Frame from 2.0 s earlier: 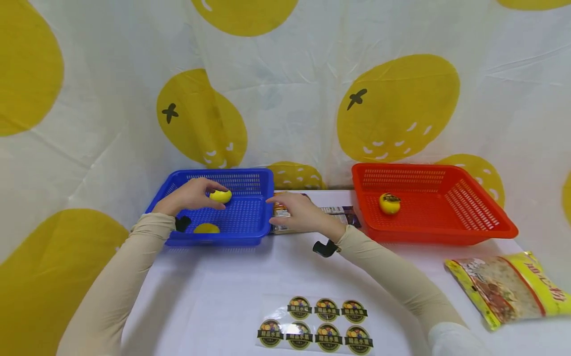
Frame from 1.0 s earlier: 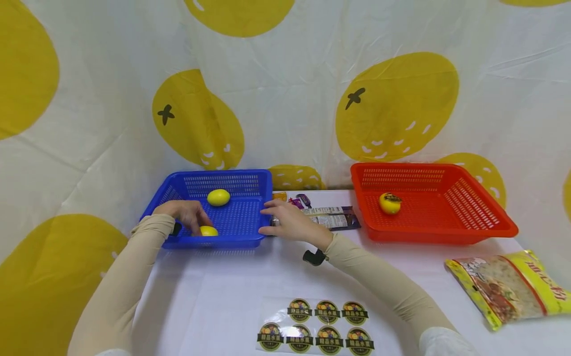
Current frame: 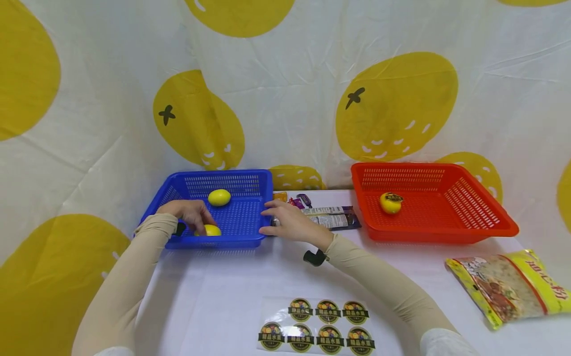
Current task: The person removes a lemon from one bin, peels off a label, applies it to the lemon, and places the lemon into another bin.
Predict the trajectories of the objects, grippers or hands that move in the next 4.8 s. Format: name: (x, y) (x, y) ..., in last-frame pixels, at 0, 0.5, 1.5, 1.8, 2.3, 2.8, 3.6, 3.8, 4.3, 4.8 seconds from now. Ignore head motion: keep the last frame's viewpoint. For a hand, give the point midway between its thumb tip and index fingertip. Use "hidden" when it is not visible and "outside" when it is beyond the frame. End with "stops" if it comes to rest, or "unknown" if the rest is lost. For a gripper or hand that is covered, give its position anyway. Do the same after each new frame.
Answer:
yellow lemon: (210, 232) (211, 230) (227, 209) (240, 206) (273, 214) (300, 225) (315, 237) (316, 238) (316, 245) (316, 247)
left hand: (215, 234) (218, 232) (233, 210) (247, 206) (282, 215) (309, 226) (325, 238) (322, 239) (319, 246) (318, 249)

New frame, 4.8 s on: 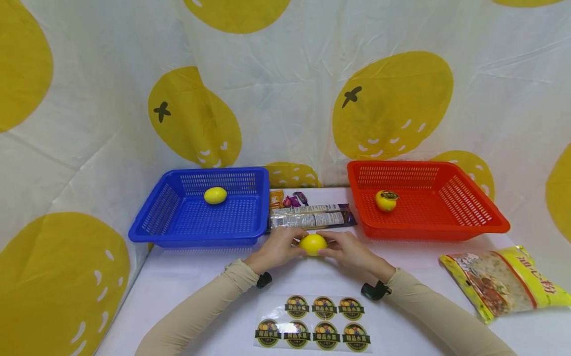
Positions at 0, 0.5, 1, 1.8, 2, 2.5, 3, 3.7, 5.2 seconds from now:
round black and gold sticker: (297, 307) (297, 307) (297, 307) (297, 307) (297, 306) (297, 307) (297, 308) (297, 307) (296, 294)
left hand: (315, 246) (314, 244) (300, 255) (297, 299) (300, 302) (303, 305) (303, 305) (302, 305) (300, 293)
right hand: (322, 245) (323, 245) (334, 243) (318, 305) (318, 307) (319, 308) (319, 308) (319, 308) (325, 245)

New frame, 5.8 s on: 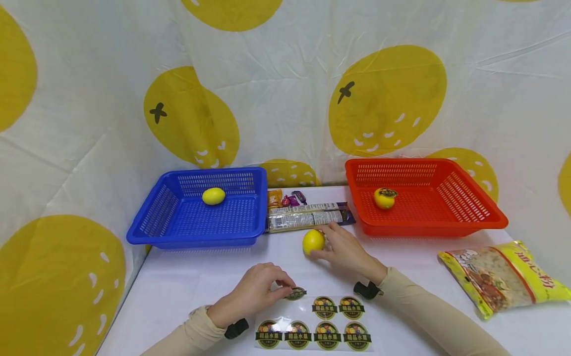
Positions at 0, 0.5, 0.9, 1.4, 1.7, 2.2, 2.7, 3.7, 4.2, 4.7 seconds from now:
round black and gold sticker: (295, 293) (298, 280) (307, 255) (313, 242) stops
left hand: (299, 292) (302, 278) (311, 254) (316, 239) (316, 238) (316, 237) (317, 238) (318, 241) (317, 245) (318, 247)

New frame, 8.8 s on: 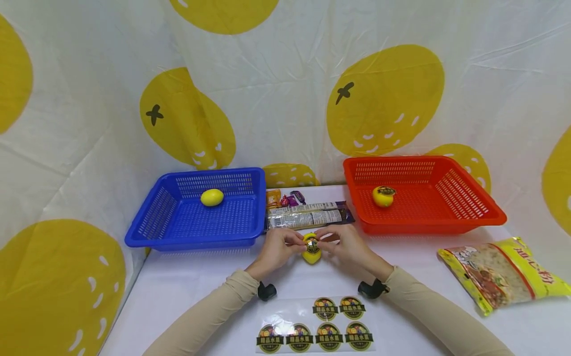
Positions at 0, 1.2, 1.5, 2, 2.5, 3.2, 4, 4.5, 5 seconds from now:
yellow lemon: (311, 249) (333, 250) (361, 253) (400, 224) (422, 192) (413, 183) (405, 196) stops
round black and gold sticker: (312, 244) (333, 247) (362, 250) (403, 220) (425, 187) (413, 178) (404, 191) stops
left hand: (312, 249) (320, 235) (335, 229) (360, 217) (373, 211) stops
right hand: (321, 243) (337, 252) (364, 254) (406, 226) (425, 192) (417, 184) (411, 195) stops

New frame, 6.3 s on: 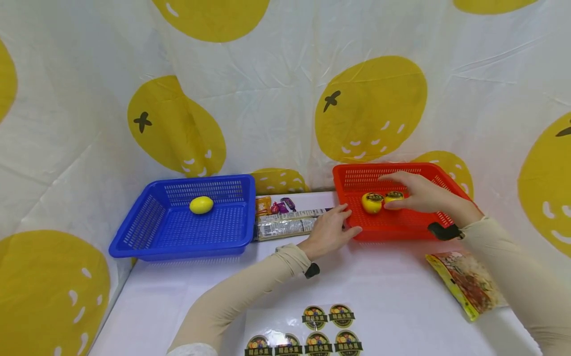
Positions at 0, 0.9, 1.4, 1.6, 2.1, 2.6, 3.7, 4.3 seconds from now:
left hand: (362, 220) (329, 200) (277, 190) (260, 193) (226, 197) (208, 202) stops
right hand: (389, 194) (345, 200) (302, 212) (289, 216) (267, 219) (254, 226) stops

